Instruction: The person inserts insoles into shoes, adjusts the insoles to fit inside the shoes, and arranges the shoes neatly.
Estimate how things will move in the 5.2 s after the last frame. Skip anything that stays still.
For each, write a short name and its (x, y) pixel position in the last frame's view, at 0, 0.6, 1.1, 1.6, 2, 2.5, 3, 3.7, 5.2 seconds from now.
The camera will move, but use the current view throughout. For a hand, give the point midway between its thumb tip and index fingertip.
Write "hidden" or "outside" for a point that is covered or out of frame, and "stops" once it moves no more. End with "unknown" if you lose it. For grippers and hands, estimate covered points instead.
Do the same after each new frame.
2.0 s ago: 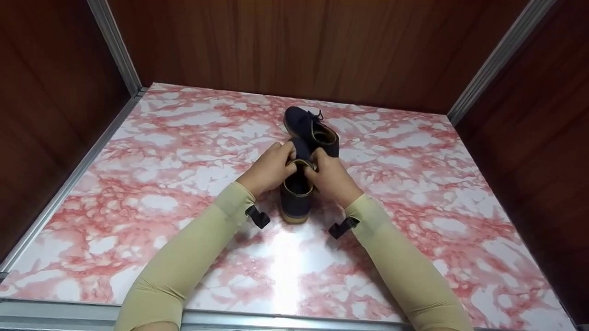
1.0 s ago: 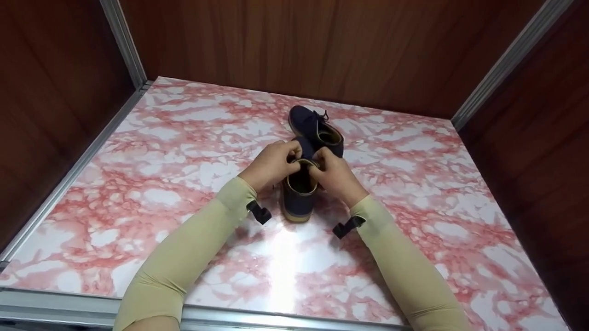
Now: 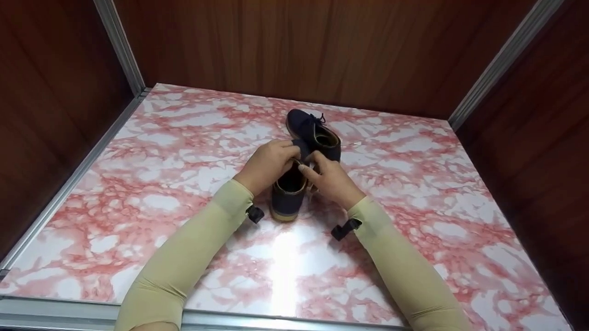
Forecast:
navy shoe with tan sole: (292, 179) (275, 167) (272, 165) (273, 166) (269, 162) stops
navy shoe with tan sole: (314, 134) (314, 134) (314, 138) (314, 145) (315, 162) (315, 171) (314, 173) (314, 178) (314, 181)
left hand: (302, 157) (282, 145) (280, 144) (286, 145) (305, 157) (311, 182) (316, 186) (317, 185) (323, 171)
right hand: (307, 164) (311, 166) (331, 150) (331, 152) (319, 165) (320, 165) (322, 166) (322, 164) (327, 168)

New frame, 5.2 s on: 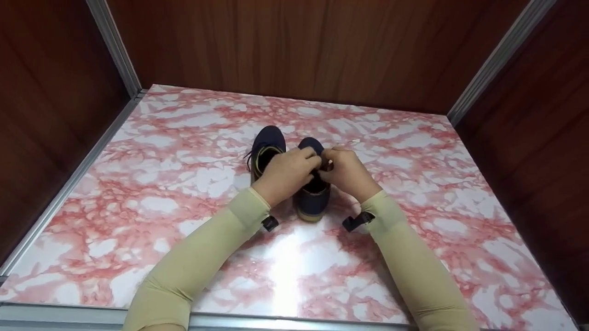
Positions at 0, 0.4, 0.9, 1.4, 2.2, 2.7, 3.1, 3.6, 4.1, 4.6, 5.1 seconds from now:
left hand: (321, 169) (322, 160) (314, 155) (317, 157) (321, 160) (323, 156) (318, 155) (322, 154) (317, 155) (276, 145) (274, 154)

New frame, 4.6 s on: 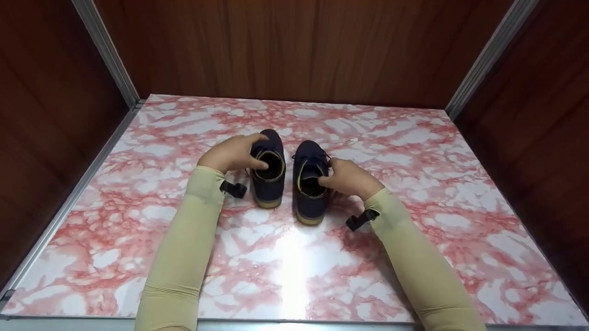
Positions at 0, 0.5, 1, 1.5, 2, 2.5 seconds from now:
navy shoe with tan sole: (268, 169) (270, 171) (284, 174) (288, 173) (290, 174) (290, 169)
navy shoe with tan sole: (310, 181) (315, 175) (318, 174) (321, 173) (320, 173) (320, 168)
left hand: (273, 149) (271, 157) (286, 160) (289, 153) (298, 166) (298, 168)
right hand: (327, 171) (332, 161) (334, 161) (337, 158) (331, 180) (331, 175)

